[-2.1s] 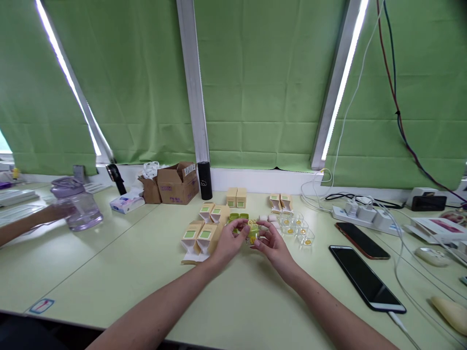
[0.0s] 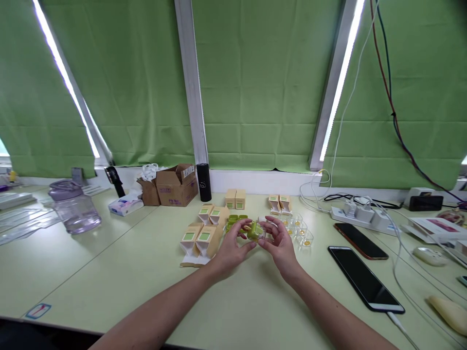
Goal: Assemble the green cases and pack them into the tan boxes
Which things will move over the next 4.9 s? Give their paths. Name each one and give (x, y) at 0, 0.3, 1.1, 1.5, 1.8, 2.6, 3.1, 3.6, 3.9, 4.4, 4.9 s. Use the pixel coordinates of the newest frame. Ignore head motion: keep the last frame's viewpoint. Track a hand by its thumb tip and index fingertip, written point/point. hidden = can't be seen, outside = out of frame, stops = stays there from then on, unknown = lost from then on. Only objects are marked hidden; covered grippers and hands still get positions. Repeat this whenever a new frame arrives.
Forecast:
clear case with green lid: (255, 231) (254, 233) (253, 245) (255, 249) stops
small tan box with green label: (274, 203) (274, 203) (274, 203) (274, 203) (274, 203) (268, 198) (244, 213) (235, 206) (240, 207) (253, 232) (253, 233)
left hand: (258, 242)/(252, 222) (256, 242)/(252, 225) (258, 256)/(259, 238) (259, 261)/(262, 246) (256, 244)/(257, 236) (244, 225)/(247, 224) (230, 208)/(244, 215) (231, 209)/(235, 214) (242, 220)/(237, 209) (239, 234)/(250, 230) (242, 237)/(250, 235)
right hand: (258, 239)/(267, 219) (259, 240)/(265, 219) (294, 216)/(293, 210) (280, 217)/(272, 213) (272, 214)/(273, 217) (274, 207)/(269, 205) (256, 242)/(247, 242) (265, 246)/(254, 240) (274, 234)/(266, 223) stops

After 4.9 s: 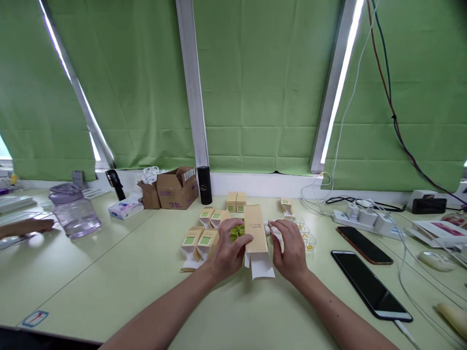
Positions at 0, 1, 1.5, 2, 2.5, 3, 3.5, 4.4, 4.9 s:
small tan box with green label: (256, 238) (249, 226) (251, 228) (253, 230) (256, 230) stops
left hand: (244, 241)/(252, 239) (242, 228)/(231, 212) (244, 228)/(237, 219) (245, 226)/(242, 220) (253, 239)/(252, 226) (254, 236)/(252, 228) (254, 236)/(253, 228) (264, 261)/(257, 219) (259, 247)/(254, 223)
right hand: (276, 236)/(270, 224) (273, 242)/(266, 226) (269, 243)/(260, 228) (270, 239)/(258, 229) (268, 238)/(262, 225) (265, 240)/(261, 226) (265, 238)/(261, 226) (270, 233)/(267, 221) (266, 236)/(263, 224)

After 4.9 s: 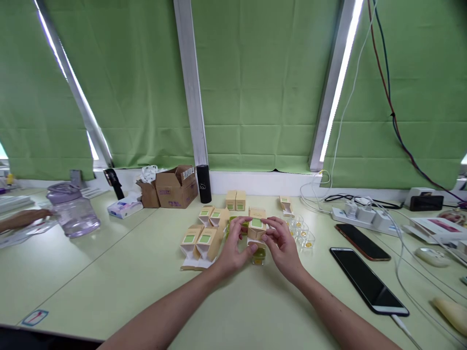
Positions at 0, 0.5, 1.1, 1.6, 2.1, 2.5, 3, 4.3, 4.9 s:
small tan box with green label: (256, 227) (254, 226) (254, 226) (254, 225) (255, 225) (255, 225) (255, 225) (248, 219) (241, 221)
left hand: (258, 245)/(253, 221) (255, 239)/(249, 223) (253, 237)/(248, 225) (253, 236)/(248, 225) (254, 235)/(249, 226) (254, 235)/(249, 226) (253, 233)/(248, 227) (247, 231)/(240, 213) (243, 229)/(236, 217)
right hand: (264, 234)/(262, 222) (266, 237)/(260, 224) (264, 238)/(260, 225) (262, 241)/(259, 225) (262, 240)/(260, 225) (263, 238)/(260, 226) (263, 238)/(259, 227) (260, 247)/(257, 221) (261, 261)/(255, 246)

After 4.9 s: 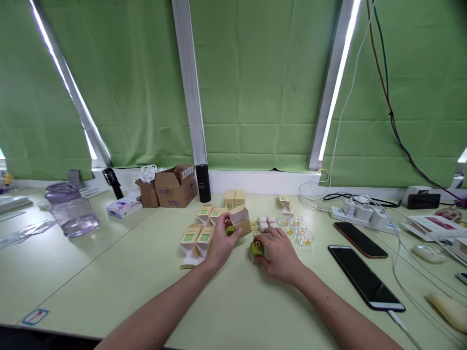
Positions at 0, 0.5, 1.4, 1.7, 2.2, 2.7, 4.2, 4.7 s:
clear case with green lid: (257, 250) (267, 243) (266, 243) (267, 242) (269, 231) (259, 229) (255, 242) (254, 245)
small tan box with green label: (240, 220) (250, 244) (251, 245) (251, 243) (251, 245) (255, 250) stops
left hand: (243, 228)/(235, 216) (244, 247)/(245, 230) (245, 229)/(247, 224) (240, 235)/(245, 220) (239, 239)/(246, 221) (244, 242)/(251, 223) stops
right hand: (260, 259)/(255, 244) (270, 250)/(266, 241) (270, 250)/(266, 240) (271, 250)/(265, 240) (272, 238)/(268, 228) (265, 236)/(262, 220) (262, 240)/(258, 241) (261, 240)/(256, 244)

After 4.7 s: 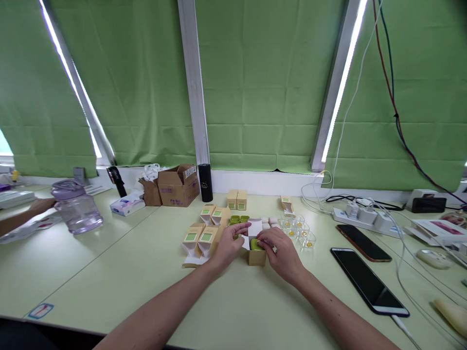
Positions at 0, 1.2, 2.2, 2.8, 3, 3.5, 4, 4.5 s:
left hand: (245, 242)/(252, 225) (246, 236)/(253, 225) (257, 240)/(252, 227) (256, 241)/(251, 227) (256, 241)/(251, 227) (256, 241)/(252, 227) (256, 241)/(250, 227) (256, 241)/(253, 236)
right hand: (263, 241)/(257, 244) (269, 229)/(269, 228) (271, 238)/(268, 228) (266, 237)/(267, 228) (262, 237)/(265, 229) (261, 239)/(264, 230) stops

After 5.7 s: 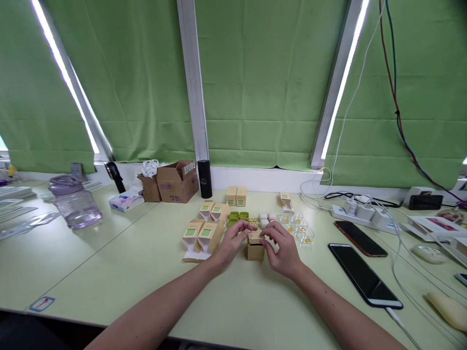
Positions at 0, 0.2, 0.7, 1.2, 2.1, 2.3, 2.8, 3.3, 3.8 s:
left hand: (251, 230)/(252, 232) (253, 230)/(253, 232) (255, 234)/(254, 232) (255, 238)/(254, 231) (253, 231)/(255, 226) (252, 230)/(253, 224) (243, 222)/(244, 223) (254, 243)/(260, 224) (260, 241)/(270, 226)
right hand: (262, 242)/(259, 240) (263, 243)/(260, 243) (265, 244)/(263, 247) (266, 246)/(263, 250) (266, 242)/(263, 232) (264, 247)/(258, 231) (277, 232)/(270, 221) (282, 228)/(275, 220) (264, 269)/(265, 275)

